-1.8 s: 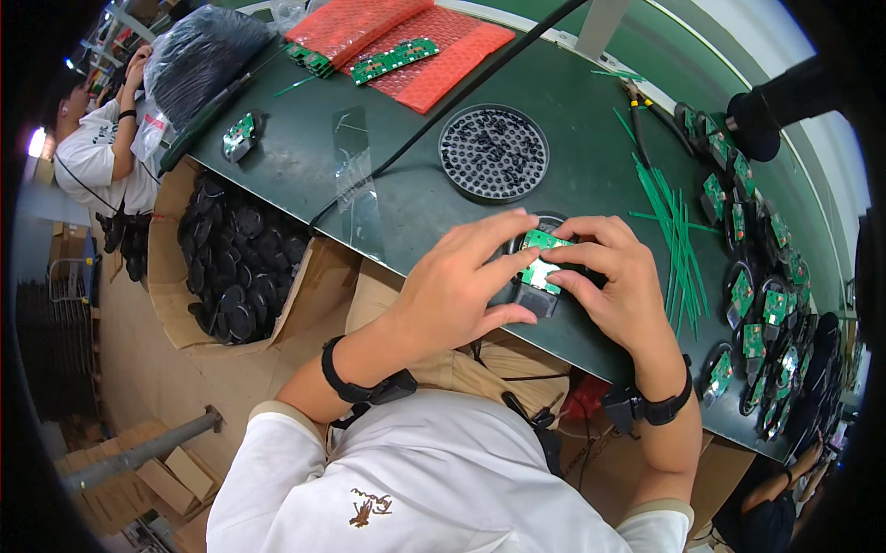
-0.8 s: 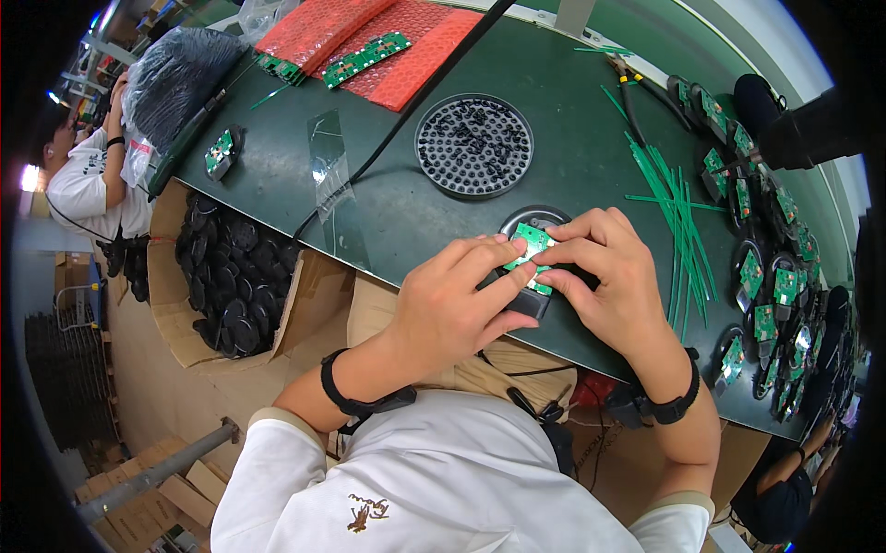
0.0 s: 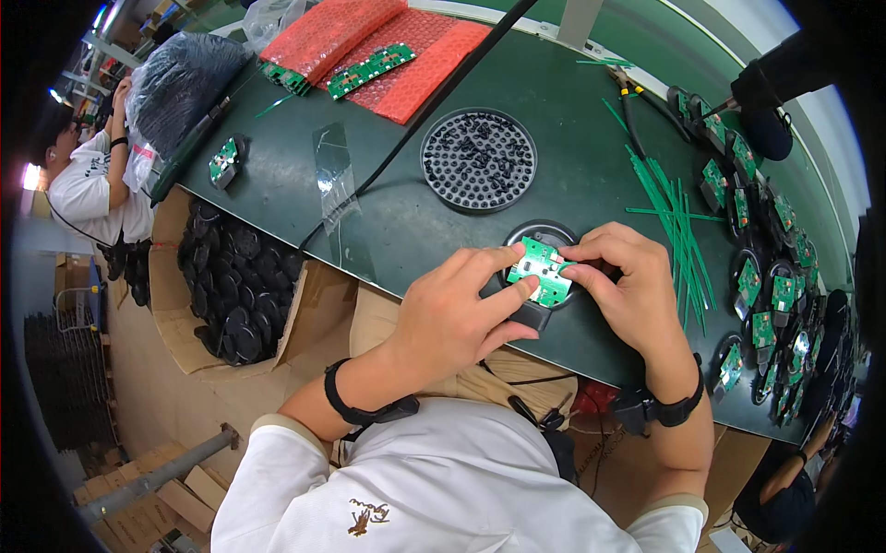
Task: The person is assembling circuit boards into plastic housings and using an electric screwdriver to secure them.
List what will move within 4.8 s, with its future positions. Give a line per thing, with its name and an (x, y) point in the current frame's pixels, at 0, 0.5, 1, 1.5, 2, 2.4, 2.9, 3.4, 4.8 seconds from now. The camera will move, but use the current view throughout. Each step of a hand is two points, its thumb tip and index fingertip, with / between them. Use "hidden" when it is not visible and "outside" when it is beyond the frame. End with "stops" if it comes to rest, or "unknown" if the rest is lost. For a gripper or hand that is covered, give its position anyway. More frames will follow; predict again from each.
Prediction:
left hand: (524, 336)/(531, 283) (525, 338)/(534, 283) (523, 338)/(544, 284) (524, 338)/(544, 284) (526, 337)/(544, 281) (528, 335)/(545, 281) (524, 338)/(542, 282) (523, 346)/(527, 279) (490, 175)/(489, 165)
right hand: (567, 271)/(569, 250) (565, 276)/(568, 257) (566, 275)/(570, 258) (566, 275)/(567, 256) (567, 272)/(564, 255) (578, 262)/(566, 248) (579, 263)/(565, 250) (578, 271)/(566, 260) (671, 201)/(679, 206)

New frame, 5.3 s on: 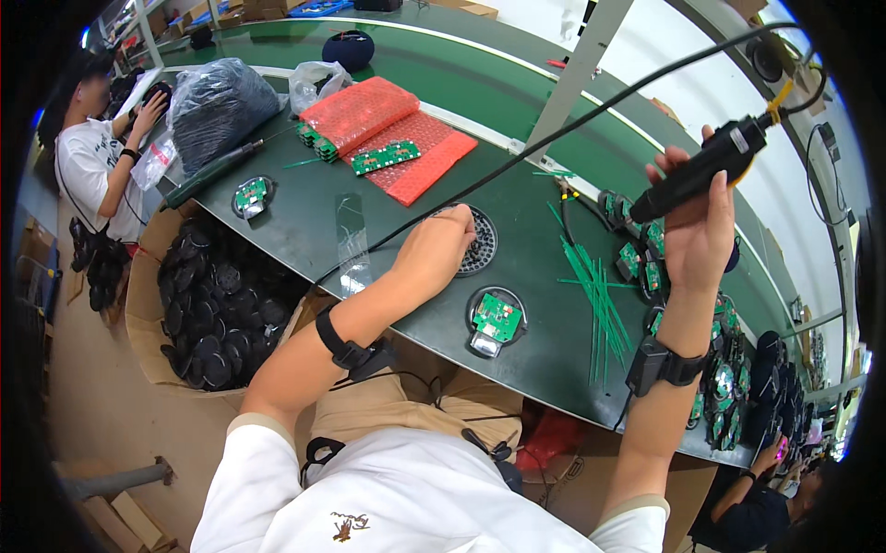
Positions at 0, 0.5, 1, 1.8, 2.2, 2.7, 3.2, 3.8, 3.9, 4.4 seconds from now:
black and orange electric screwdriver: (702, 169) (695, 215) (651, 229) (618, 246) (618, 237) (605, 236) (596, 234) (591, 232) (587, 232) (572, 229)
left hand: (468, 237)/(462, 233) (484, 281)/(489, 280) (489, 306)/(494, 295) (492, 316)/(498, 301) (493, 362)/(494, 311) (489, 364)/(493, 320) stops
right hand: (718, 176)/(700, 136) (724, 235)/(676, 153) (603, 230)/(606, 204) (549, 232)/(569, 209) (549, 225)/(568, 205) (534, 226)/(549, 205) (526, 226)/(543, 208) (524, 226)/(539, 203) (522, 226)/(538, 205) (510, 233)/(526, 215)

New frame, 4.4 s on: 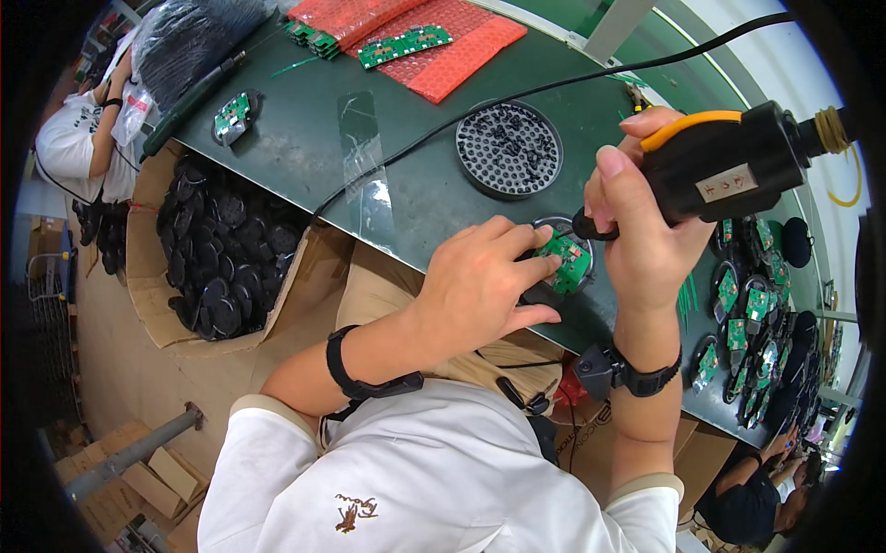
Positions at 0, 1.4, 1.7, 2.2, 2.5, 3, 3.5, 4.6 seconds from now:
green circuit board: (566, 260) (568, 274) (589, 290) (606, 313) (612, 319) hidden hidden hidden
round black plastic housing: (561, 257) (563, 264) (577, 279) (595, 295) (601, 300) (645, 301) (742, 336) hidden
black and orange electric screwdriver: (706, 167) (838, 144) stops
left hand: (544, 317)/(552, 263) (538, 312)/(561, 231) (553, 336)/(571, 235) (568, 368)/(597, 263) (570, 374)/(604, 271) (579, 341)/(611, 263) (538, 275)/(552, 262) (547, 276)/(560, 264)
right hand: (603, 151)/(629, 128) (627, 252)/(643, 206) (599, 307)/(618, 263) (592, 326)/(613, 302) (596, 330)/(617, 310) (657, 319)/(655, 304) (743, 360)/(739, 348) (782, 374)/(789, 373)

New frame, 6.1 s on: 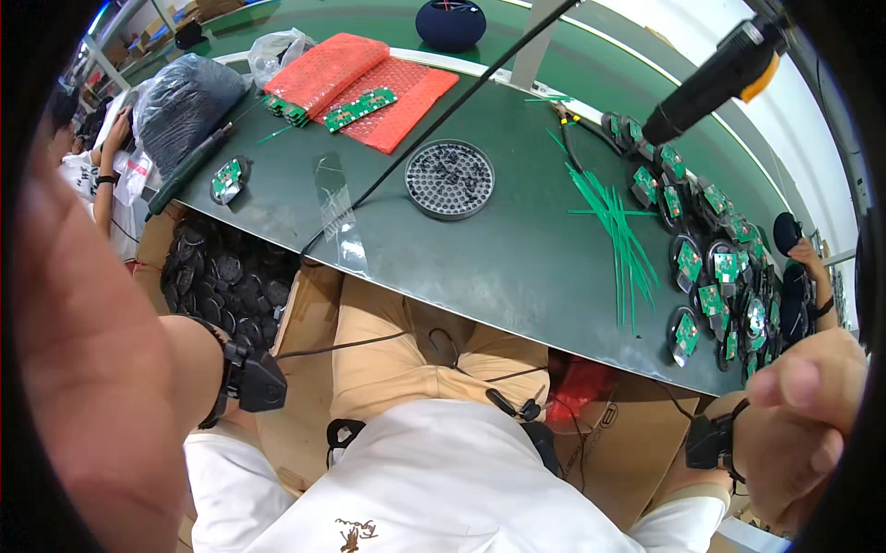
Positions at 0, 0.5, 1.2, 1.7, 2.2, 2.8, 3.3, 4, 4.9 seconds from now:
right hand: (796, 489)/(830, 421) (778, 449)/(801, 388) (524, 387)/(495, 332) (517, 400)/(510, 393) (536, 349)/(534, 341) (560, 330)/(556, 319) (543, 369)/(533, 357) (530, 363)/(529, 350) (513, 367)/(506, 351)

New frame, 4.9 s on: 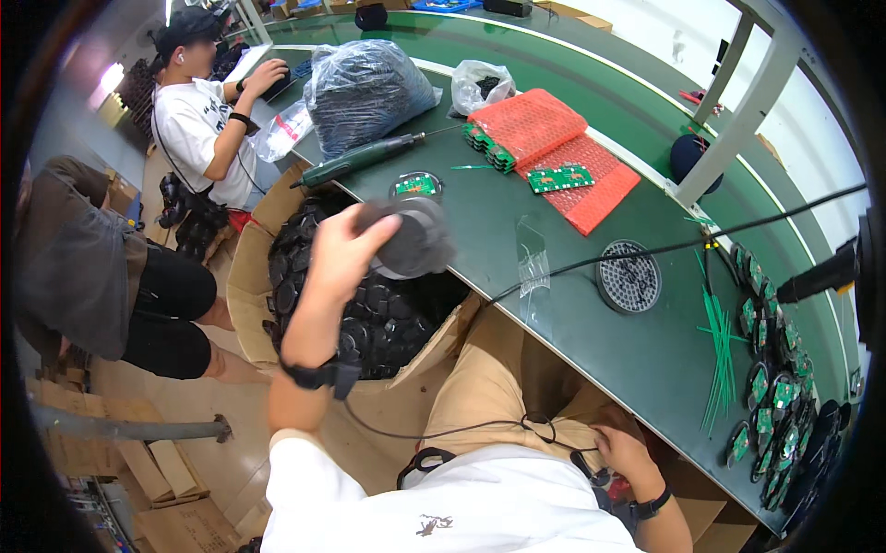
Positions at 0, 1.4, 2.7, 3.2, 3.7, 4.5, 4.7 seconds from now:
round black plastic housing: (414, 241) (569, 237) stops
round black plastic housing: (399, 225) (505, 214) stops
green circuit board: (544, 181) (644, 333) (635, 352) stops
green circuit board: (577, 177) (685, 341) (706, 331) stops
left hand: (391, 222)/(393, 210) (642, 345)/(646, 326) unknown
right hand: (597, 440)/(593, 425) (697, 386)/(716, 346) (760, 505)/(825, 435) (792, 448)/(832, 390) (732, 430)/(757, 391) (784, 430)/(815, 387) (734, 391)/(754, 352)

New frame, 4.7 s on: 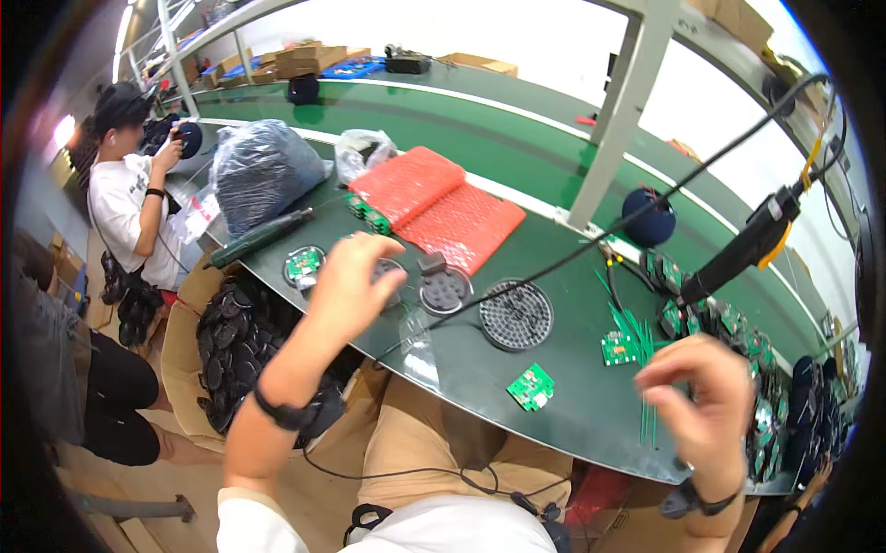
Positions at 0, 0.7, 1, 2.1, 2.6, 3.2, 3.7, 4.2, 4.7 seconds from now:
round black plastic housing: (444, 288) (444, 288) (411, 275) (538, 396) (541, 400) (548, 403) (550, 405) (570, 407) (572, 413)
green circuit board: (532, 387) (567, 375) (589, 379) (595, 385) (580, 395) (557, 409) (557, 406) (576, 387) hidden
left hand: (396, 278)/(394, 247) (426, 272)/(417, 256) (388, 270)/(384, 258) (530, 405)/(518, 371) (535, 447)/(520, 415) (532, 448)/(533, 419) (531, 443)/(550, 403) (556, 411)/(569, 383) (559, 411)/(574, 389)
right hand: (639, 407)/(656, 360) (569, 379)/(575, 368) (592, 378)/(590, 370) (599, 389)/(603, 356) (586, 399)/(595, 380) (568, 412)/(574, 394) (571, 417)/(573, 392) (578, 422)/(582, 394) (580, 423)/(580, 397)

